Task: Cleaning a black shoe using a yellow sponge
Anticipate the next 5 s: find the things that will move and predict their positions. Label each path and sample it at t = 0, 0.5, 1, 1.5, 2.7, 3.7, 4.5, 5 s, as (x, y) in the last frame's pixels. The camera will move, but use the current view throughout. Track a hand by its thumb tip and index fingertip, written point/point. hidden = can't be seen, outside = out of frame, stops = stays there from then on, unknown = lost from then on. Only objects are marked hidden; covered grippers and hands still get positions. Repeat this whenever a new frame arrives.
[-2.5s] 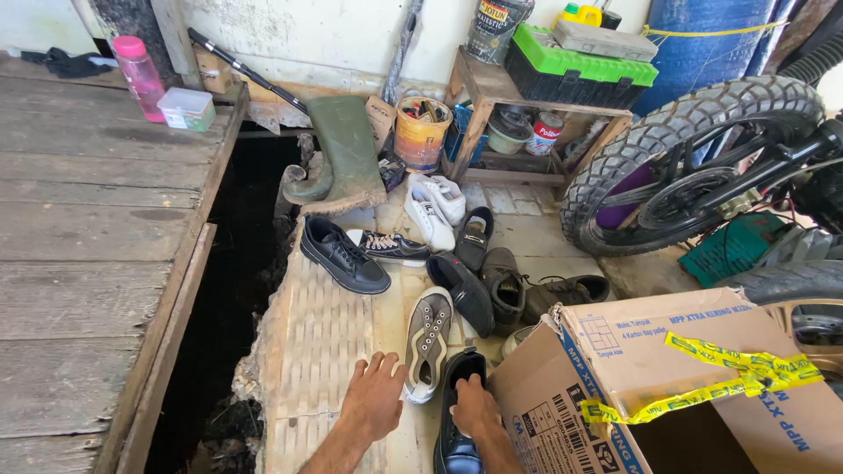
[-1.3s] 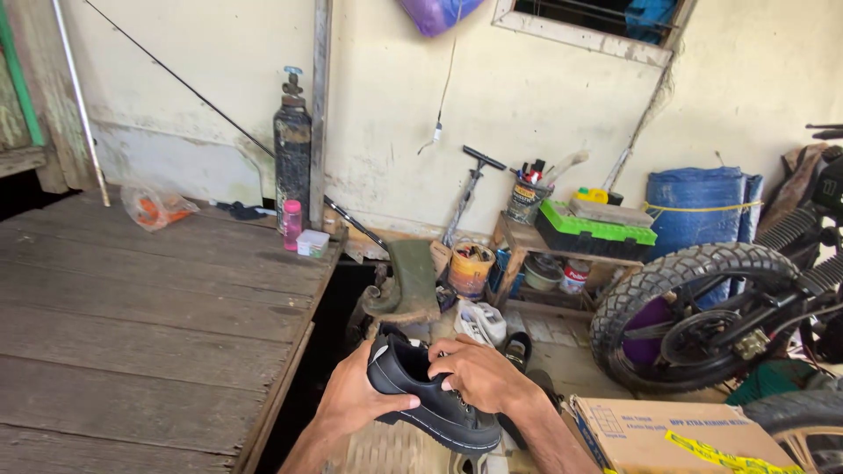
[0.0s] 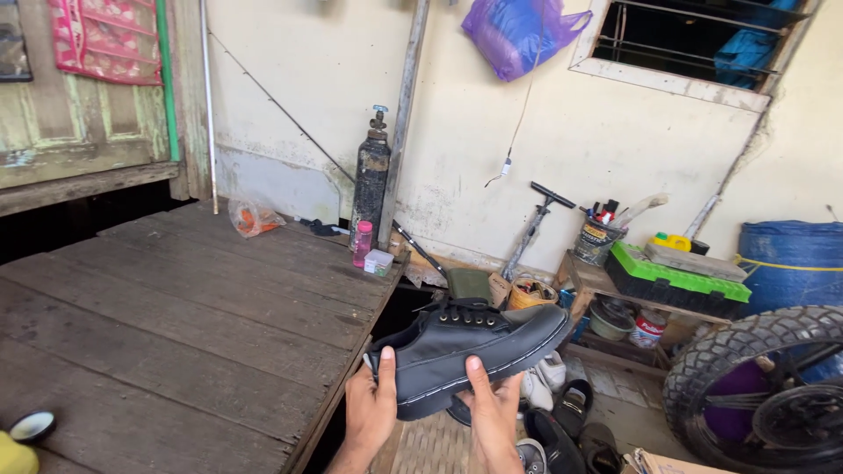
black leather lace-up shoe: (464, 353) (454, 346) (437, 350) (429, 353) (428, 374) (357, 359) (376, 387) (372, 360)
left hand: (387, 352)/(397, 364) (371, 355)/(364, 333) (400, 395)/(370, 377) (399, 411)/(374, 364) (374, 365)/(385, 377) (336, 396)/(332, 397) (365, 377)/(334, 392) (363, 348)/(339, 363)
right hand: (474, 362)/(500, 342) (471, 338)/(500, 329) (445, 346)/(497, 331) (433, 359)/(452, 332) (439, 401)/(439, 377) (428, 380)/(447, 350) (429, 386)/(425, 372) (423, 351)/(416, 338)

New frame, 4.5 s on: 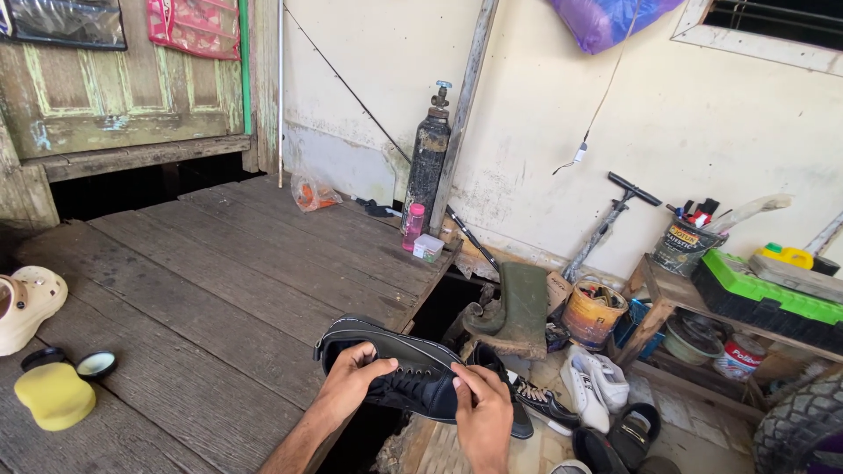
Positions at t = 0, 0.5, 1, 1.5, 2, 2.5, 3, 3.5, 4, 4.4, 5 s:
black leather lace-up shoe: (402, 373) (409, 331) (365, 247) (329, 170) (216, 117) (134, 89) (89, 116) (82, 189) (86, 206) (81, 222) (122, 265)
left hand: (393, 361)/(360, 370) (395, 331)/(369, 342) (340, 246)/(330, 258) (317, 173)/(311, 183) (245, 131)/(242, 145) (183, 99)/(193, 117) (151, 140)/(163, 153) (135, 212)/(131, 223) (125, 231)/(117, 245) (129, 246)/(126, 259) (170, 294)/(165, 298)
right hand: (457, 380)/(455, 365) (456, 343)/(451, 328) (412, 261)/(405, 247) (386, 192)/(380, 181) (296, 154)/(310, 138) (240, 174)/(250, 106) (206, 193)/(211, 134) (187, 257)/(189, 210) (181, 265)/(174, 221) (177, 274)/(174, 240) (171, 326)/(188, 294)

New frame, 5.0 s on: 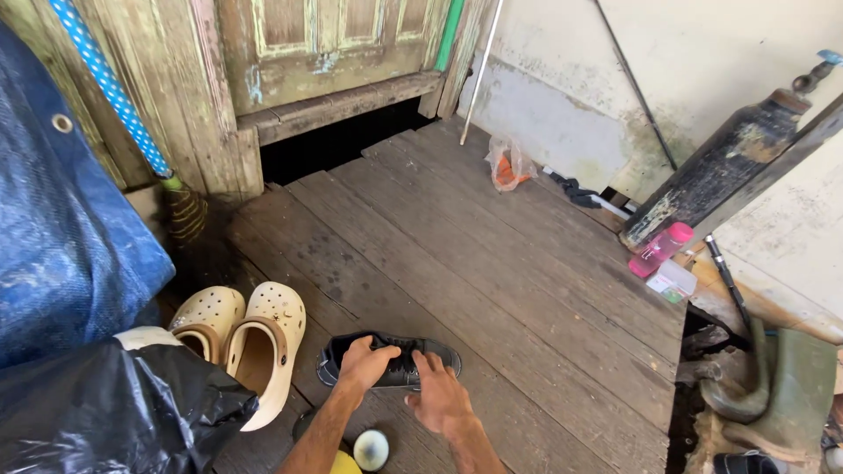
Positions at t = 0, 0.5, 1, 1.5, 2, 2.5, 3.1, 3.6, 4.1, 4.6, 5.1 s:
yellow sponge: (344, 465) (344, 465) (344, 465) outside (343, 469) (426, 442) (436, 430) (421, 384) (397, 389) (441, 361) (500, 392)
small round open polish tin: (370, 449) (370, 449) (370, 449) (370, 449) (370, 449) (370, 449) (382, 415) (389, 384) (358, 379) (387, 364) (421, 396)
left hand: (395, 348)/(379, 342) (400, 351)/(389, 349) (369, 370)/(362, 357) (323, 433)/(320, 418) (330, 444)/(329, 425) (360, 471)/(354, 393) (383, 441)/(372, 395) (402, 407)/(386, 345) (378, 397)/(370, 326) (396, 391)/(382, 319) (427, 425)/(413, 370)
right hand: (409, 404)/(418, 352) (421, 397)/(424, 354) (385, 422)/(398, 383) outside/(337, 428) (358, 446)/(365, 437) (418, 463)/(431, 403) (420, 414)/(431, 390) (409, 397)/(429, 355) (402, 404)/(383, 359) (455, 366)/(432, 341) (507, 363)/(484, 342)

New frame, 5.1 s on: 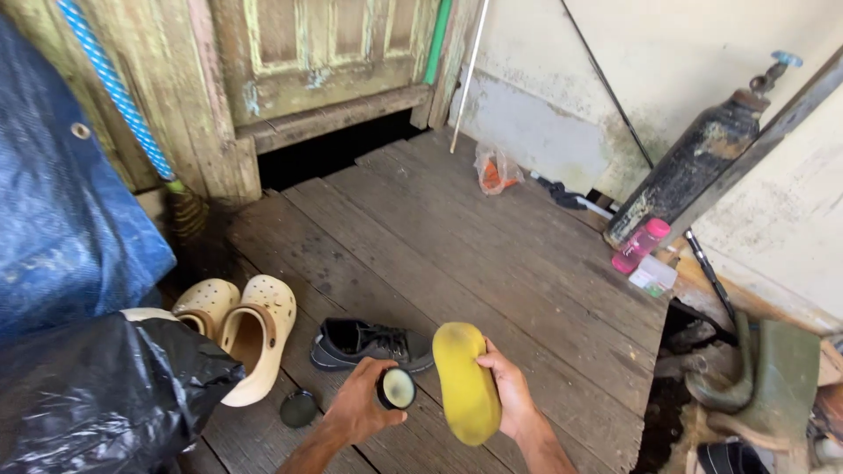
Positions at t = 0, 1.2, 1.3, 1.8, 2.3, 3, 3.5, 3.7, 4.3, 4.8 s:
black leather lace-up shoe: (373, 346) (373, 346) (390, 341) (385, 308) (408, 200) (372, 177) (361, 200) (383, 222) (373, 214) (385, 237)
yellow sponge: (466, 382) (452, 395) (452, 392) (463, 356) (538, 246) (564, 210) (524, 242) (533, 231) (523, 248) (528, 239)
small round open polish tin: (396, 388) (408, 408) (408, 408) (408, 408) hidden hidden hidden hidden hidden hidden
left hand: (404, 418)/(393, 365) (394, 337)/(365, 318) (396, 338)/(369, 317) (388, 319)/(362, 275) (415, 220)/(381, 150) (400, 192)/(351, 115) (387, 210)/(349, 144) (408, 229)/(377, 160) (393, 217)/(359, 163) (408, 244)/(382, 186)
right hand: (480, 357)/(461, 338) (465, 373)/(454, 361) (465, 370)/(454, 356) (481, 334)/(464, 317) (529, 217)/(543, 174) (512, 224)/(492, 177) (474, 257)/(454, 234) (482, 229)/(470, 195) stops

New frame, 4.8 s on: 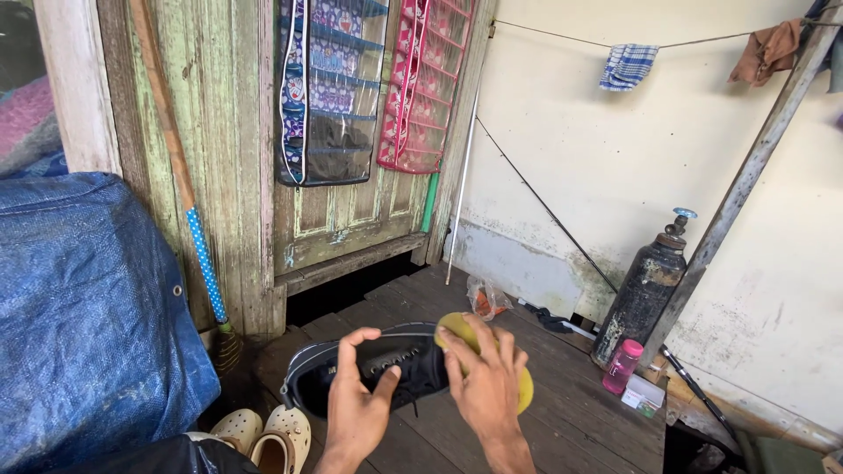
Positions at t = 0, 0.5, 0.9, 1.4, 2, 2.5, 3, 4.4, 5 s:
black leather lace-up shoe: (375, 369) (368, 350) (365, 352) (367, 365) (356, 357) (370, 360) (374, 368) (402, 360) (386, 360)
yellow sponge: (483, 361) (476, 369) (463, 375) (466, 367) (460, 384) (462, 362) (474, 340) (442, 350) (427, 355)
left hand: (396, 369)/(377, 328) (373, 349)/(352, 322) (377, 352)/(356, 324) (387, 366)/(373, 334) (364, 354)/(344, 329) (369, 354)/(345, 333) (368, 357)/(349, 341) (366, 355)/(363, 343) (368, 351)/(357, 340)
right hand: (449, 356)/(443, 332) (441, 360)/(440, 342) (426, 371)/(424, 351) (433, 362)/(430, 338) (426, 372)/(424, 353) (449, 358)/(457, 340) (461, 342)/(466, 321) (427, 355)/(433, 332) (418, 360)/(419, 337)

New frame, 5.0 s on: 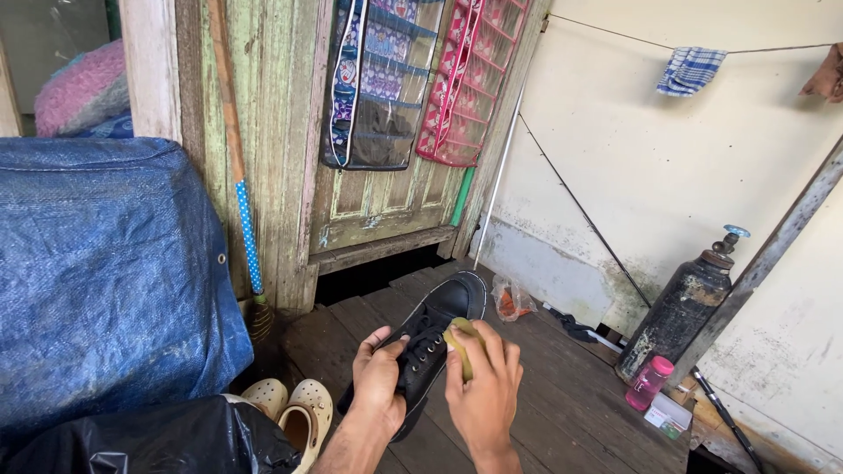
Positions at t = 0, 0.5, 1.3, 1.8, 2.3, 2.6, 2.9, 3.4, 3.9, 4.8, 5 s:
black leather lace-up shoe: (419, 350) (422, 337) (417, 327) (420, 344) (436, 347) (435, 354) (436, 346) (436, 348) (435, 340) (426, 355) (420, 350)
yellow sponge: (462, 350) (442, 380) (415, 389) (463, 357) (478, 345) (480, 351) (483, 355) (515, 349) (506, 363) (532, 372) (501, 379)
left hand: (401, 339)/(390, 327) (386, 336)/(378, 324) (381, 330)/(379, 318) (389, 334)/(386, 321) (403, 343)/(402, 327) (402, 346)/(404, 330) (404, 346)/(406, 327) (416, 349)/(411, 329) (421, 342)/(411, 320) (445, 361)/(416, 301) (433, 354)/(403, 296)
right hand: (453, 354)/(455, 331) (412, 382)/(410, 360) (405, 405)/(396, 382) (438, 346)/(445, 323) (468, 346)/(473, 327) (472, 351)/(475, 335) (472, 355)/(479, 337) (511, 329)/(517, 315) (506, 343)/(512, 330) (500, 353)/(504, 338) (467, 376)/(462, 355)

